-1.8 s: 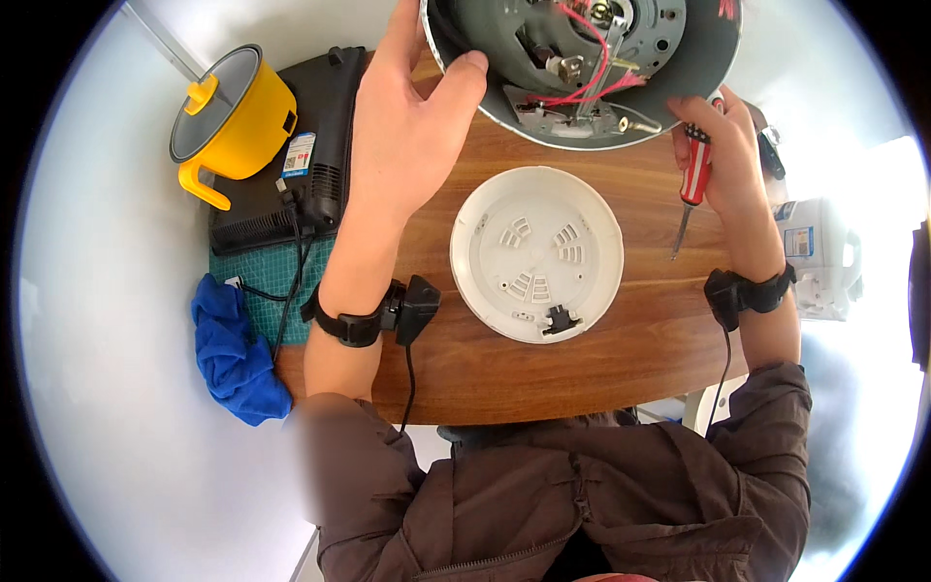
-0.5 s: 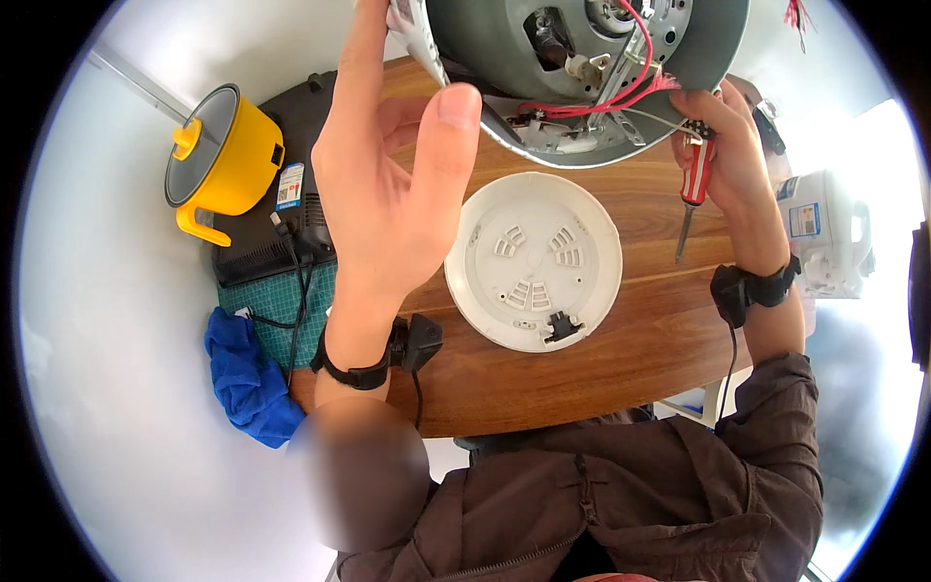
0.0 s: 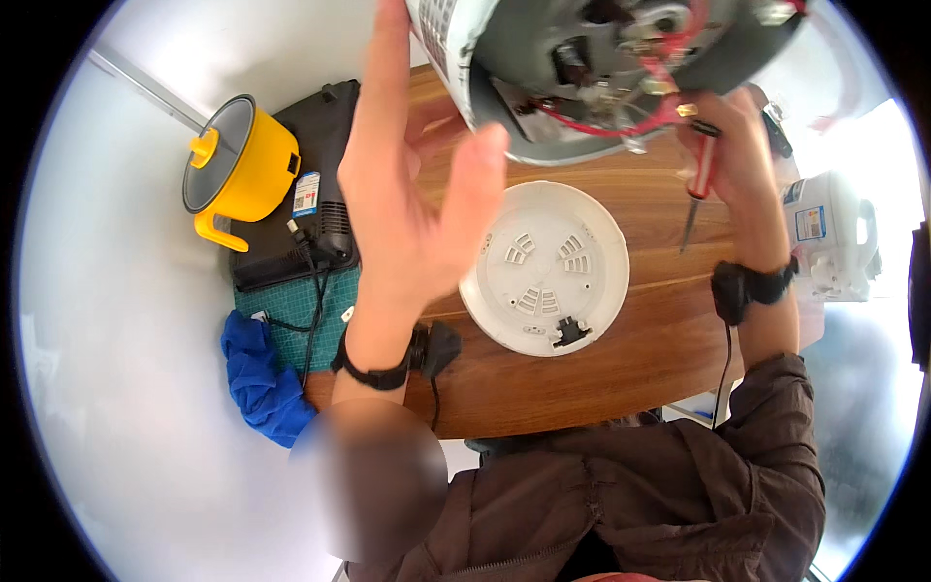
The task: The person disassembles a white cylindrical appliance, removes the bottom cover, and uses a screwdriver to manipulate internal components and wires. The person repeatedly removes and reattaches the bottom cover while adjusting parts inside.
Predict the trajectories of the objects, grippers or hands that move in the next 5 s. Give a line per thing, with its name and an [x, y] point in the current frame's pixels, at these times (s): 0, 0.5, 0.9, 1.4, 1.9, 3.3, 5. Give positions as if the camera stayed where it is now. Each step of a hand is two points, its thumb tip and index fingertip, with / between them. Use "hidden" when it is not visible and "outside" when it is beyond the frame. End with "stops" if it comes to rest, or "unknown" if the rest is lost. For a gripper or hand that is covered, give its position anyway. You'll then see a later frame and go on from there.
white cylindrical cooker body with red wires: [604, 61] [566, 65] [539, 60] [530, 60] [533, 83] [533, 68] [541, 81]
red stars-and-stripes screwdriver: [703, 169] [668, 176] [659, 190] [656, 185] [665, 203] [661, 81] [611, 44]
left hand: [484, 121]/[415, 18] [476, 98]/[418, 35] [446, 90]/[393, 29] [432, 121]/[427, 75] [451, 131]/[427, 66] [469, 107]/[422, 51] [473, 106]/[442, 54]
right hand: [681, 97]/[677, 99] [642, 109]/[645, 110] [632, 114]/[638, 117] [626, 123]/[625, 118] [626, 136]/[630, 153] [682, 87]/[754, 29] outside

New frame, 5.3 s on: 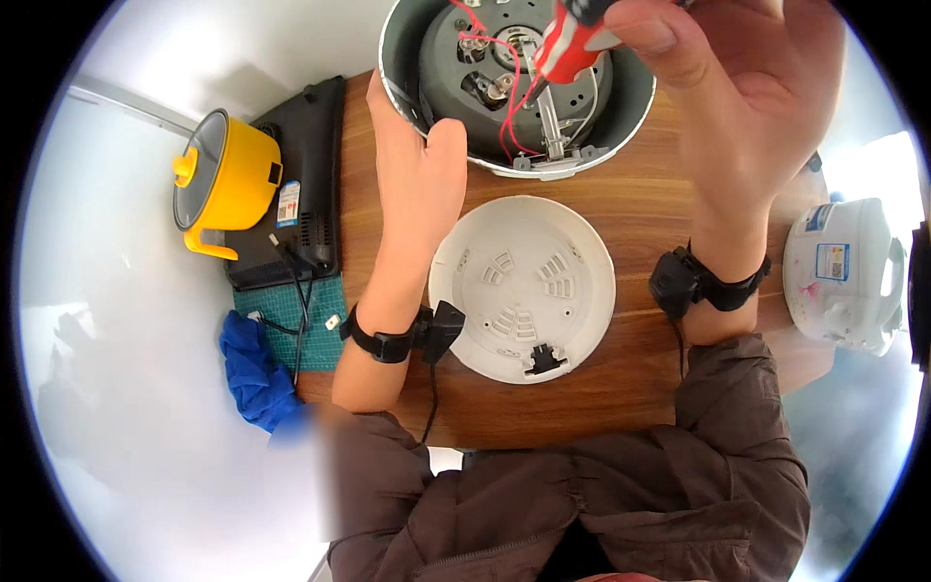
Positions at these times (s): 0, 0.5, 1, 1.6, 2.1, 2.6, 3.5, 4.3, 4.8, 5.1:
white cylindrical cooker body with red wires: [516, 65] [523, 64] [523, 65] [527, 66] stops
red stars-and-stripes screwdriver: [570, 44] [626, 29] [616, 15] [615, 24] [591, 29] [594, 38] [620, 26] [678, 26] [774, 54] [694, 62]
small metal screw: hidden hidden hidden hidden hidden hidden hidden [546, 119] [718, 115] [659, 127]
left hand: [441, 120]/[416, 53] [443, 124]/[416, 57] [449, 126]/[417, 54] [451, 125]/[422, 55] [453, 125]/[429, 55] [454, 125]/[431, 57] [457, 132]/[427, 57] [458, 126]/[428, 54] [444, 130]/[418, 65] [438, 131]/[415, 68]

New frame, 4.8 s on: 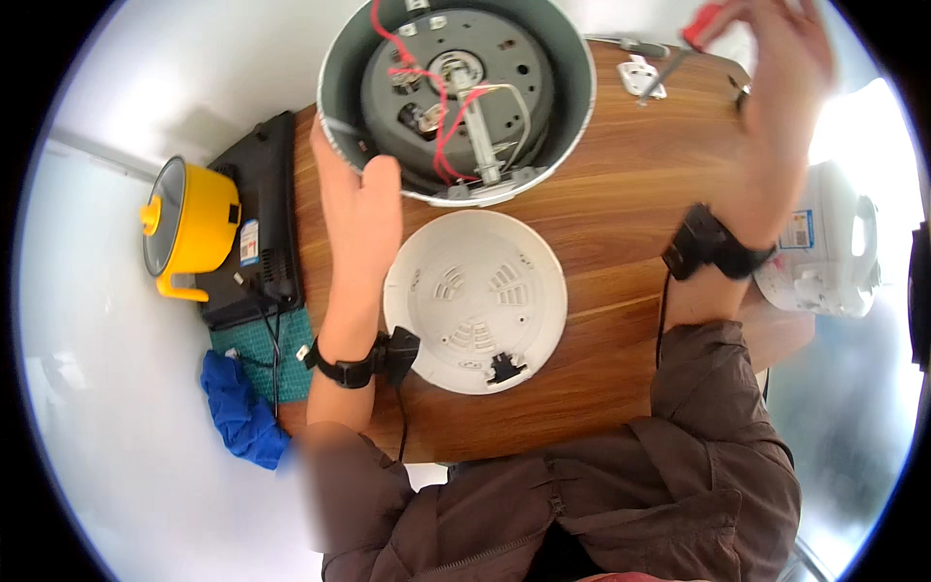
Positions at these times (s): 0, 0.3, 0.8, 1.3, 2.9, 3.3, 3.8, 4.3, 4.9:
white cylindrical cooker body with red wires: [457, 90] [458, 88] [455, 91] [467, 90] [505, 106] [500, 106] [499, 104] [494, 101] [487, 102]
red stars-and-stripes screwdriver: [703, 29] [631, 53] [630, 49] outside outside [599, 24] [588, 26] [553, 35] [545, 46]
small metal screw: [642, 102] [601, 123] [593, 107] hidden hidden hidden hidden hidden hidden
left hand: [378, 159]/[350, 98] [373, 160]/[347, 101] [372, 162]/[350, 102] [395, 168]/[361, 89] [418, 182]/[375, 88] [421, 182]/[371, 91] stops

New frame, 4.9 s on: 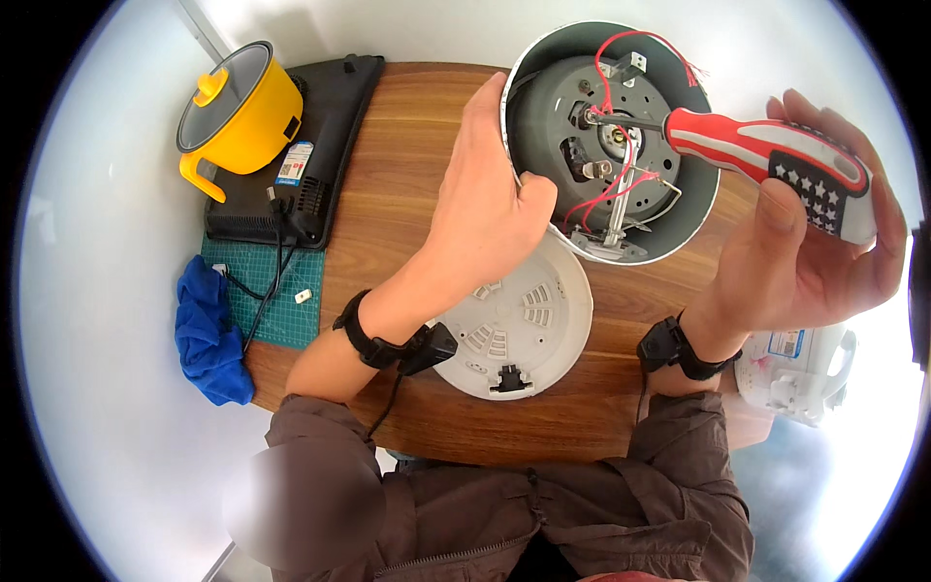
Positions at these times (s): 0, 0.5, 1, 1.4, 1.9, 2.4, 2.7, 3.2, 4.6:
white cylindrical cooker body with red wires: [610, 143] [610, 144] [614, 145] [626, 160] [636, 172] stops
red stars-and-stripes screwdriver: [730, 148] [734, 147] [741, 164] [784, 160] [770, 159] [761, 154] [758, 157] [762, 147] [762, 139]
left hand: [526, 176]/[509, 82] [527, 179]/[506, 85] [525, 180]/[510, 83] [530, 191]/[520, 88] [541, 202]/[531, 91] [539, 200]/[528, 91] [540, 201]/[527, 92] [541, 199]/[532, 91] [532, 198]/[536, 89]
right hand: [775, 179]/[886, 169] [786, 176]/[895, 186] [815, 262]/[904, 232] unknown

